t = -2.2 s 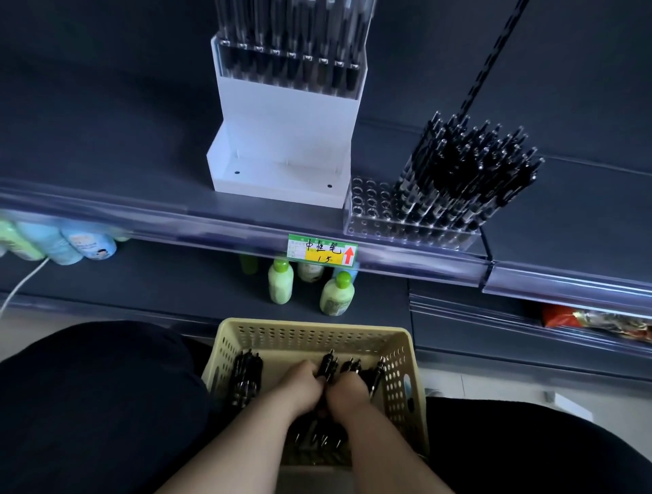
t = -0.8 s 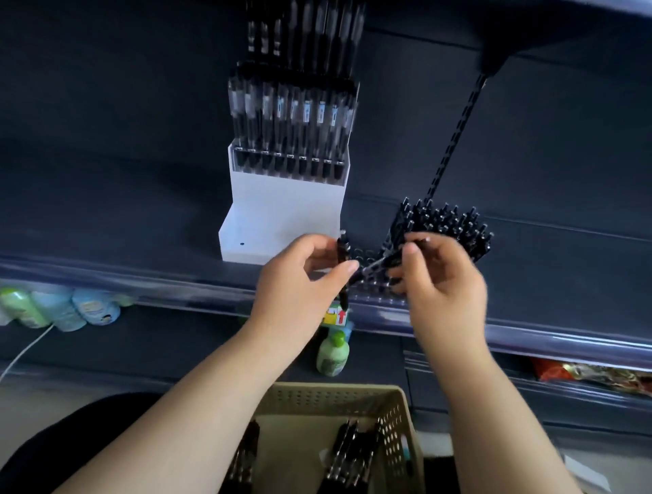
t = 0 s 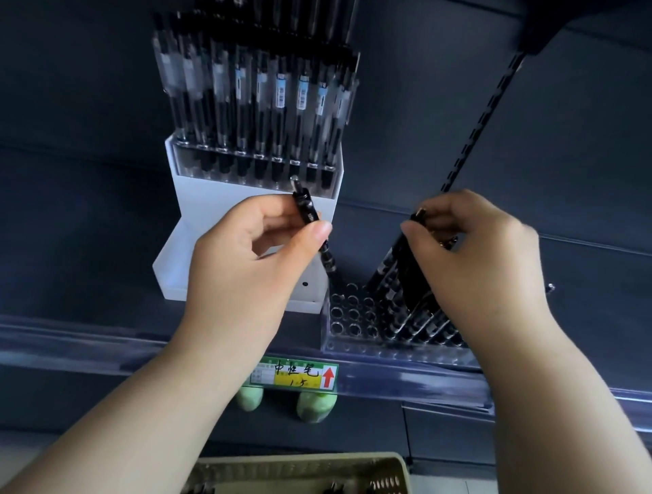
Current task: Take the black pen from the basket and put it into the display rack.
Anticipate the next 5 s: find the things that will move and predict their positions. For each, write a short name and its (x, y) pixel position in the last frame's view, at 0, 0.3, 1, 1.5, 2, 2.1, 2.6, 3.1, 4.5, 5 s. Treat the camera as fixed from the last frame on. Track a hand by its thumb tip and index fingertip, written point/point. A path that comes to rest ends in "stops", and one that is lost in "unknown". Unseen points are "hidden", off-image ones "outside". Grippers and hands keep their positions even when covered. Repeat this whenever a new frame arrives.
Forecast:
black pen: (318, 232) (321, 233) (333, 247) (334, 244) (342, 243) (343, 244) (383, 255) (386, 267) (382, 257) (382, 257)
left hand: (326, 221)/(319, 204) (330, 226)/(325, 208) (342, 230)/(337, 214) (344, 227)/(339, 211) (354, 234)/(348, 216) (356, 236)/(350, 218) (396, 255)/(397, 235) (395, 269)/(387, 259) outside outside
right hand: (402, 220)/(407, 209) (402, 227)/(410, 211) (438, 251)/(416, 248) (455, 265)/(410, 260) (441, 250)/(406, 221) (436, 252)/(402, 223) (447, 241)/(411, 212) (459, 248)/(419, 218) outside outside

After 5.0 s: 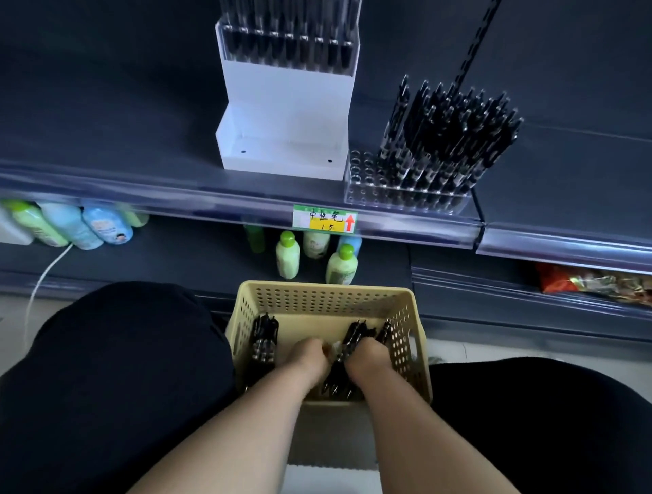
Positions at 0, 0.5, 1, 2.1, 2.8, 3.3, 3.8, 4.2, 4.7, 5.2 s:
black pen: hidden (337, 356) (333, 334) (358, 79) (348, 97) (341, 93) (392, 104) (403, 128) (401, 132) (398, 127)
black pen: hidden (349, 355) (345, 332) (412, 94) (411, 116) (403, 126) (412, 119) stops
left hand: (335, 351)/(330, 357) (335, 354)/(333, 354) (336, 337)/(337, 329) (366, 117)/(363, 88) (355, 135)/(348, 118) (349, 129)/(345, 111) (393, 140)/(396, 114) (398, 157)/(393, 151) (392, 165)/(390, 151) (349, 206)/(349, 177)
right hand: (354, 353)/(356, 352) (334, 349)/(344, 359) (348, 316)/(351, 322) (424, 46)/(442, 37) (405, 78)/(425, 66) (419, 91)/(414, 89) (430, 80)/(420, 79) (442, 79)/(429, 82) (435, 83)/(424, 84) (413, 139)/(404, 135)

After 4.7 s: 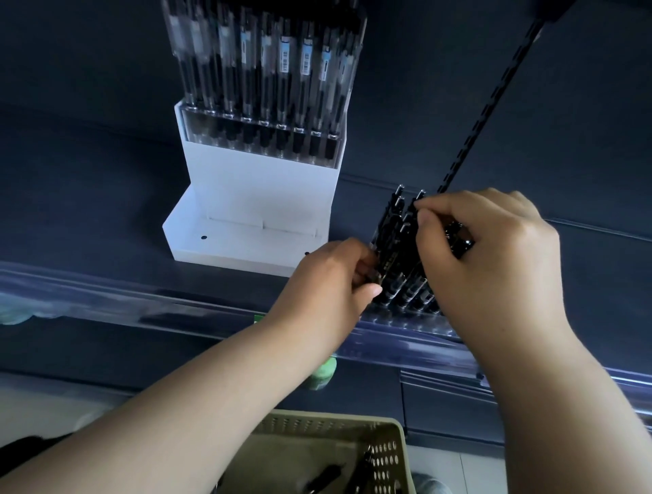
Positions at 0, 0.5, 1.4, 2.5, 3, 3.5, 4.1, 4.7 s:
black pen: hidden hidden hidden outside (308, 465) (288, 416) (319, 190) (305, 212)
black pen: hidden hidden hidden (330, 493) (331, 484) (342, 448) (422, 170) (373, 213)
left hand: (377, 280)/(375, 262) (319, 333)/(322, 296) outside/(281, 477) outside/(305, 489) (319, 473)/(309, 458) (305, 415)/(288, 416) (346, 190)/(335, 180) (318, 212)/(310, 205)
right hand: (433, 209)/(418, 204) (403, 287)/(391, 272) outside outside/(327, 485) (325, 462)/(342, 450) (349, 411)/(344, 405) (454, 122)/(458, 106) (385, 185)/(384, 164)

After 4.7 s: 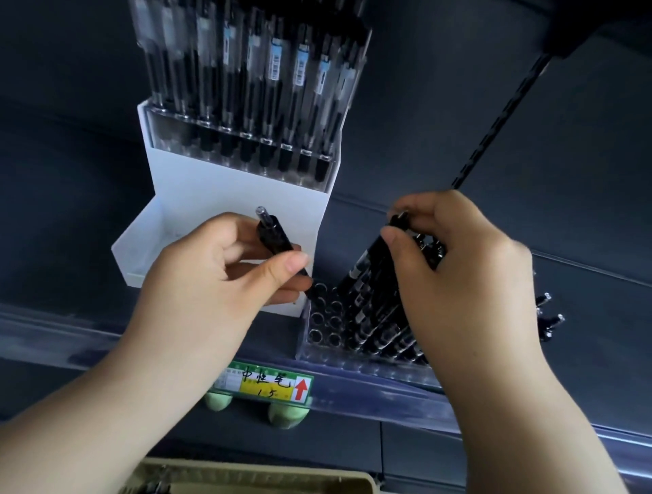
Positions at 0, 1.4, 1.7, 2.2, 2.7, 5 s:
black pen: (286, 252) (312, 234) (347, 250) (355, 252) (349, 260) (358, 236)
black pen: (369, 259) (355, 257) (375, 260) stops
left hand: (303, 256)/(294, 241) (326, 249)/(319, 239) (360, 262)/(356, 243) (367, 269)/(367, 259) (361, 281)/(355, 267) outside
right hand: (384, 225)/(386, 200) (430, 246)/(378, 214) (443, 251)/(388, 221) (467, 263)/(407, 235) (457, 269)/(400, 240) outside

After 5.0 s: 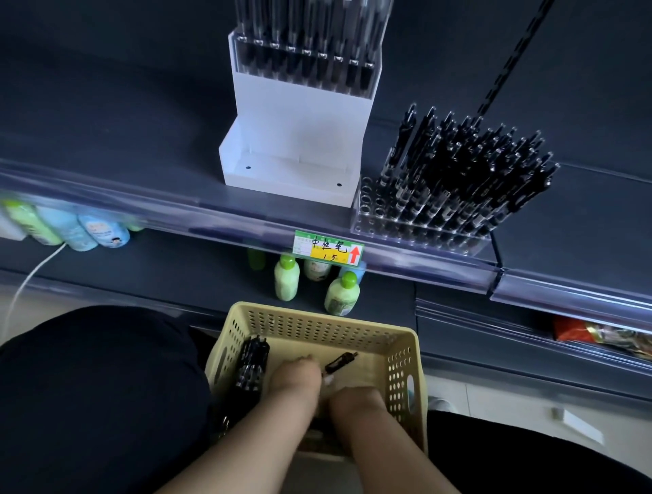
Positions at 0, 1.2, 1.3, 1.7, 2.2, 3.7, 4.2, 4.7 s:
black pen: (329, 370) (316, 228) (319, 193) (352, 98) (337, 95) (376, 107) (399, 135) (403, 144)
black pen: hidden (355, 252) (370, 215) (397, 106) (397, 120) (402, 139) (407, 124) (407, 124)
left hand: (304, 371)/(304, 360) (337, 256)/(324, 246) (340, 224)/(324, 219) (356, 155)/(357, 96) (351, 123)/(345, 93) (389, 147)/(384, 125) (406, 175)/(399, 156) (400, 194)/(389, 179)
right hand: (334, 414)/(332, 386) (346, 244)/(358, 254) (366, 208)/(381, 186) (432, 56)/(422, 69) (410, 91)/(411, 91) (426, 104)/(420, 137) (427, 103)/(410, 119) (449, 98)/(430, 121)

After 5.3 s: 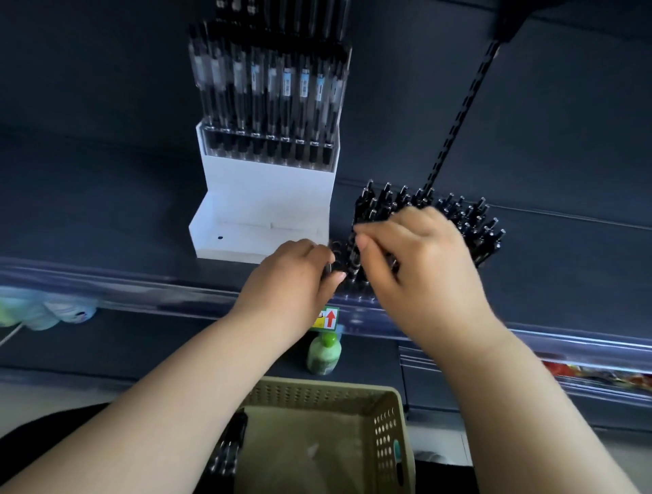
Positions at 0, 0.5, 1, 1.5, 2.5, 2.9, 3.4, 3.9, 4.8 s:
black pen: hidden hidden hidden (248, 443) (257, 408) (288, 352) (305, 193) (292, 203) (297, 200)
black pen: hidden hidden hidden (264, 448) (287, 423) (302, 386) (368, 180) (343, 199) (338, 206)
left hand: (341, 268)/(331, 256) (276, 400)/(283, 381) (223, 449)/(219, 451) (226, 444)/(227, 438) (256, 428)/(259, 389) (290, 362)/(284, 341) (317, 204)/(311, 191) (307, 210)/(302, 203) (311, 210)/(309, 196)
right hand: (366, 232)/(359, 230) (320, 391)/(315, 386) (268, 483)/(270, 473) (259, 463)/(254, 469) (284, 420)/(293, 411) (300, 365)/(308, 343) (380, 130)/(391, 124) (347, 168)/(353, 160) (354, 185)/(343, 167)

